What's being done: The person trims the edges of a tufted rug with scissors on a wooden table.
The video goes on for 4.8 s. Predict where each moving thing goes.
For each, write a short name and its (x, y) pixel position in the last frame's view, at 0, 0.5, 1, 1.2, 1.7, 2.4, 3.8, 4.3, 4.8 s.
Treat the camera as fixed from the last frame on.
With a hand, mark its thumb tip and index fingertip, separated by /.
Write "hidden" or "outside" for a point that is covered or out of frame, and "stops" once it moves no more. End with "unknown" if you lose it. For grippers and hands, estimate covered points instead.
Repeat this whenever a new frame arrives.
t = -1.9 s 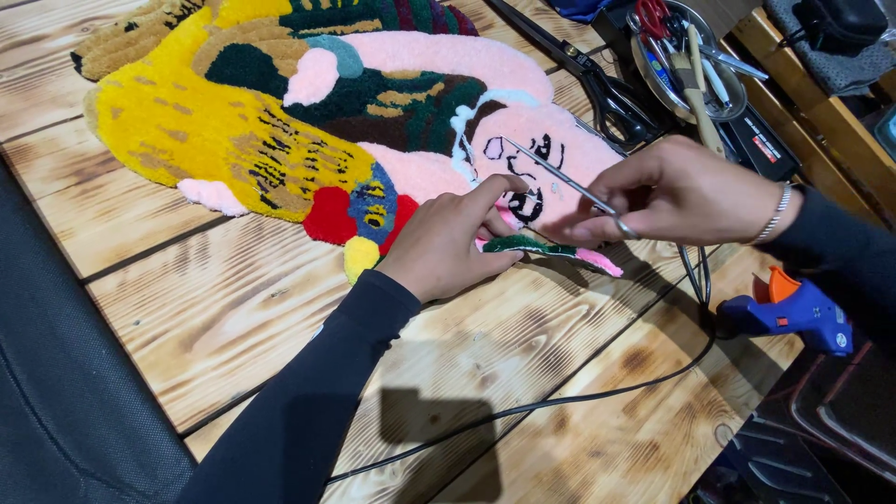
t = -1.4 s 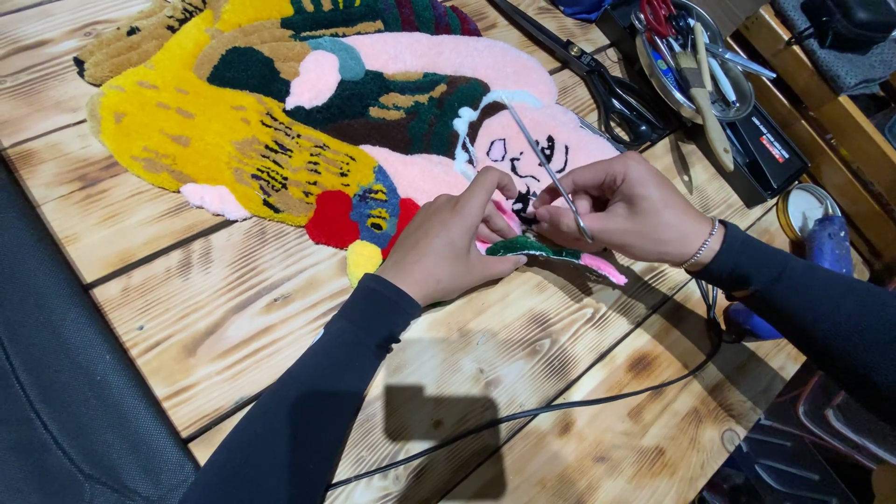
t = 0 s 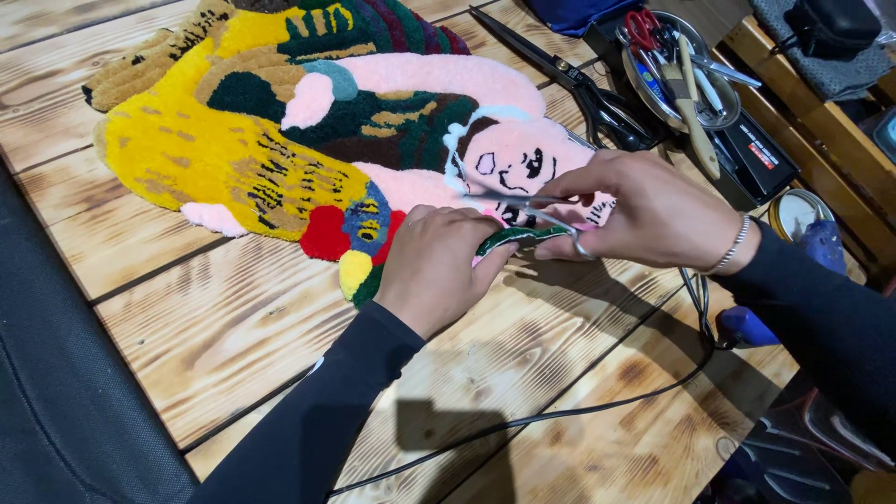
small silver scissors: (529, 209) (519, 169) (616, 138) (636, 222) (619, 284) (605, 269) (578, 272) (572, 274) (569, 278)
colorful tufted rug: (350, 143) (358, 143) (344, 173) (338, 175) (336, 173) (336, 170) stops
left hand: (511, 249)/(495, 241) (492, 252)/(488, 212) (469, 273)/(493, 209) (471, 274)/(503, 219) (463, 277)/(511, 236) (464, 279)/(503, 243) (463, 285)/(504, 254) (457, 279)/(502, 262) (456, 279)/(502, 263)
right hand: (547, 255)/(538, 203) (549, 216)/(544, 210) (658, 228)/(649, 199) (709, 271)/(685, 233) (696, 338)/(686, 309) (680, 320)/(667, 288) (652, 302)/(655, 281) (651, 303)/(638, 283) (651, 307)/(638, 288)

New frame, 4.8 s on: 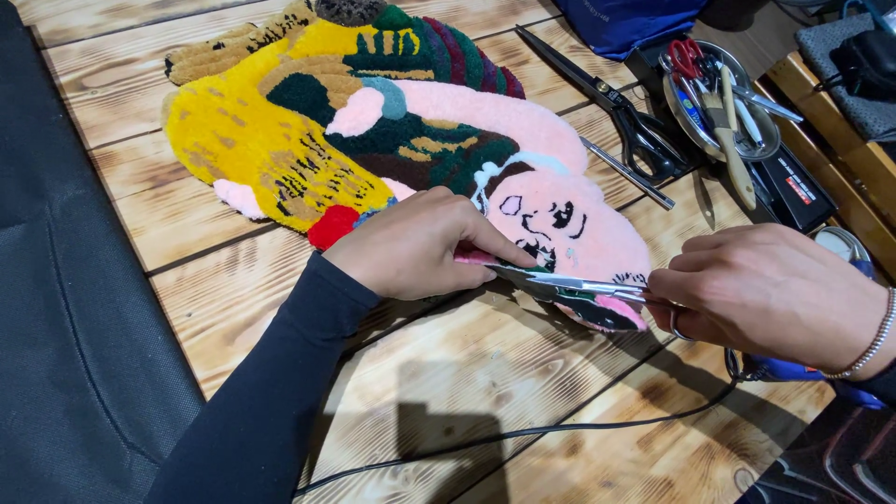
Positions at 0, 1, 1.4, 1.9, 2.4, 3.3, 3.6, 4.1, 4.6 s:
left hand: (484, 274)/(530, 263) (487, 275)/(537, 262) (488, 274)/(534, 261) (486, 273)/(530, 259) (485, 272)/(526, 257) (494, 270)/(524, 253) (496, 270)/(524, 252) (494, 269)/(522, 245) (494, 268)/(522, 244)

